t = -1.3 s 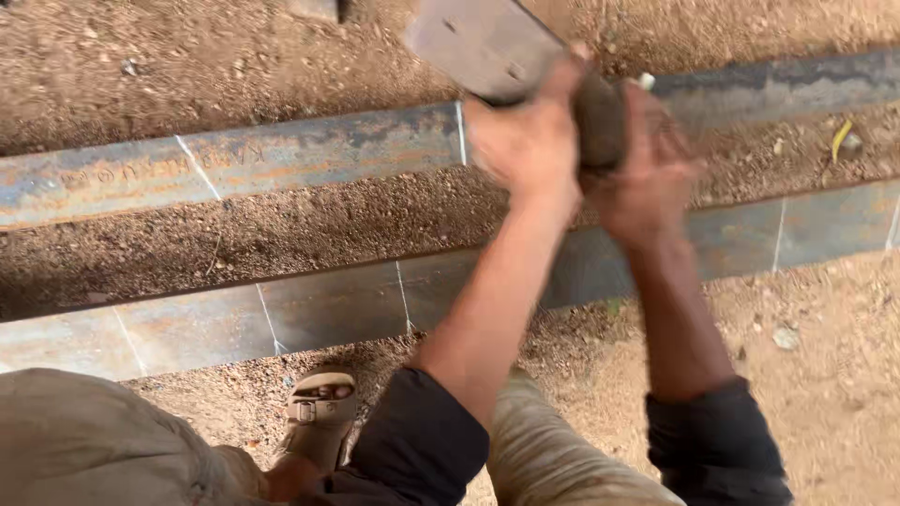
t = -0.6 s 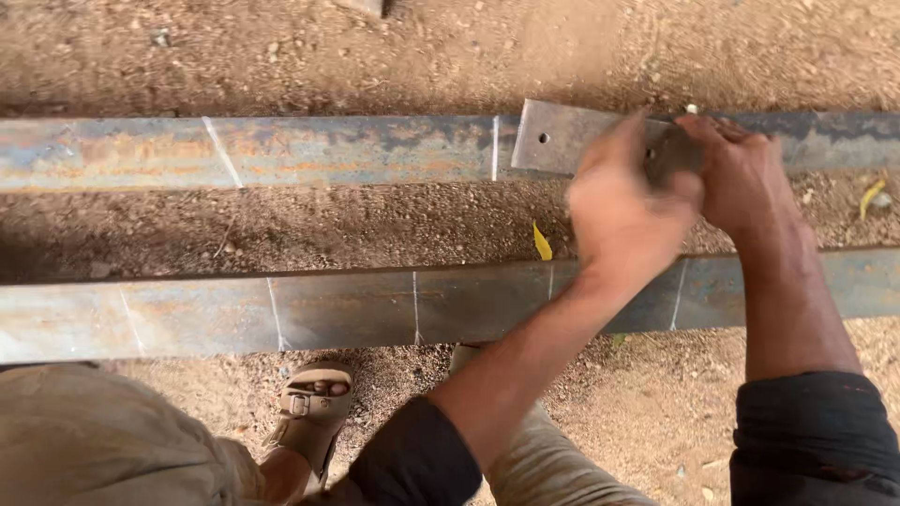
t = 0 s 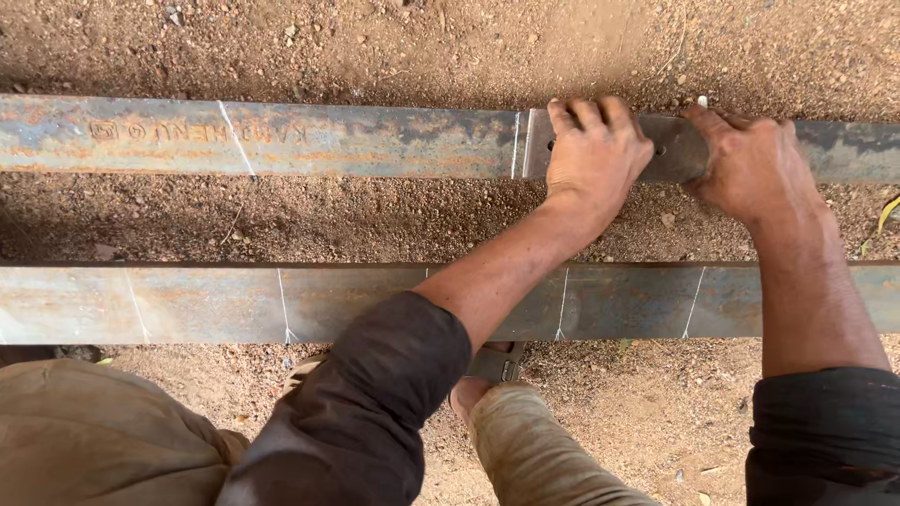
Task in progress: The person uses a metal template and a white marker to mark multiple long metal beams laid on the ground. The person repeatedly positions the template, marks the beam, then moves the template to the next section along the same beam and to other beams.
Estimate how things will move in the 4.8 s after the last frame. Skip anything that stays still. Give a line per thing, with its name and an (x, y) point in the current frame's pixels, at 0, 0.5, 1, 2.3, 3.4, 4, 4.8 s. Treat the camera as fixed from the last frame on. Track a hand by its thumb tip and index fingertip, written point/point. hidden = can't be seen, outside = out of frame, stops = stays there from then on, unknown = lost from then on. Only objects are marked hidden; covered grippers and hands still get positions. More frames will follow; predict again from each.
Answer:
white chalk marker: (702, 103) (694, 102) (694, 103) (751, 101) (832, 116) (762, 120) (756, 127)
left hand: (605, 153)/(606, 118) (598, 157)/(602, 128) (594, 162)/(604, 131) (587, 160)/(593, 142) (710, 129)/(657, 131) stops
right hand: (690, 189)/(694, 109) (681, 191)/(684, 108) (683, 190)/(689, 111) (726, 191)/(741, 109) (838, 129)/(842, 109) (771, 126)/(772, 117) (772, 128)/(766, 122)

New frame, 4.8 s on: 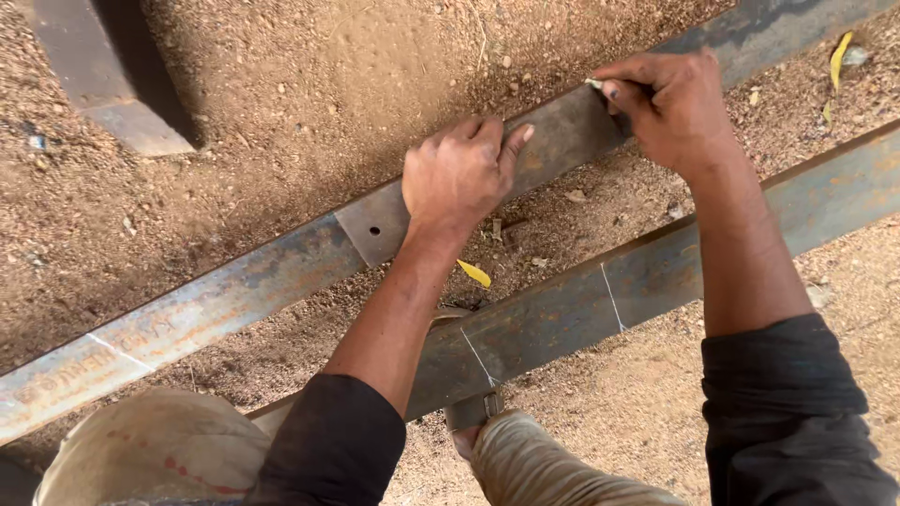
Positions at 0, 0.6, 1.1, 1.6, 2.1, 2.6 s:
flat metal template plate with holes: (480, 176) (482, 162) (479, 173) (470, 165) (476, 177) outside
left hand: (530, 126)/(493, 145) (530, 117)/(493, 131) (528, 125)/(491, 143) (528, 118)/(490, 124) (503, 181)/(505, 124) outside/(228, 406)
right hand: (613, 79)/(603, 74) (655, 173)/(656, 173) (611, 83)/(599, 74) (674, 183)/(659, 181) (752, 329)/(749, 310) outside

